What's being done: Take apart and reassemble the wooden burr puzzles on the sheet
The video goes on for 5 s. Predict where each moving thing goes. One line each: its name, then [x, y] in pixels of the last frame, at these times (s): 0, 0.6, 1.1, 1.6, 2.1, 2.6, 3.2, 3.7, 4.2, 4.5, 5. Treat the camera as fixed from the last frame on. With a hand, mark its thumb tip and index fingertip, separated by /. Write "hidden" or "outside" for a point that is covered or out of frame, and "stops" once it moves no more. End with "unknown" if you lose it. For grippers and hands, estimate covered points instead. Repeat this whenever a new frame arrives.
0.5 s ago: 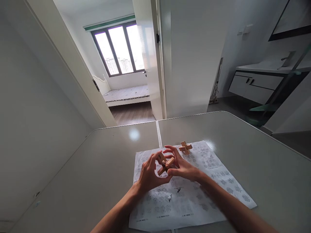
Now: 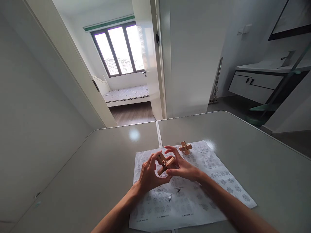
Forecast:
wooden burr puzzle: [164, 164] [161, 164] [153, 156] [156, 158] [157, 159] stops
notched wooden puzzle piece: hidden [169, 157] [168, 160] [164, 170] [163, 172] [161, 175] stops
left hand: [168, 173]/[162, 152] [165, 172]/[159, 151] [157, 162]/[147, 144] [160, 165]/[152, 146] [160, 166]/[154, 147] [162, 169]/[158, 151] [161, 166]/[159, 149] [162, 164]/[164, 153] [162, 164]/[163, 153] [161, 163]/[163, 152] [161, 163]/[166, 157]
right hand: [166, 173]/[164, 149] [170, 159]/[169, 144] [164, 168]/[166, 148] [163, 178]/[159, 163] [161, 173]/[160, 160] [165, 160]/[163, 159] [167, 161]/[164, 162] stops

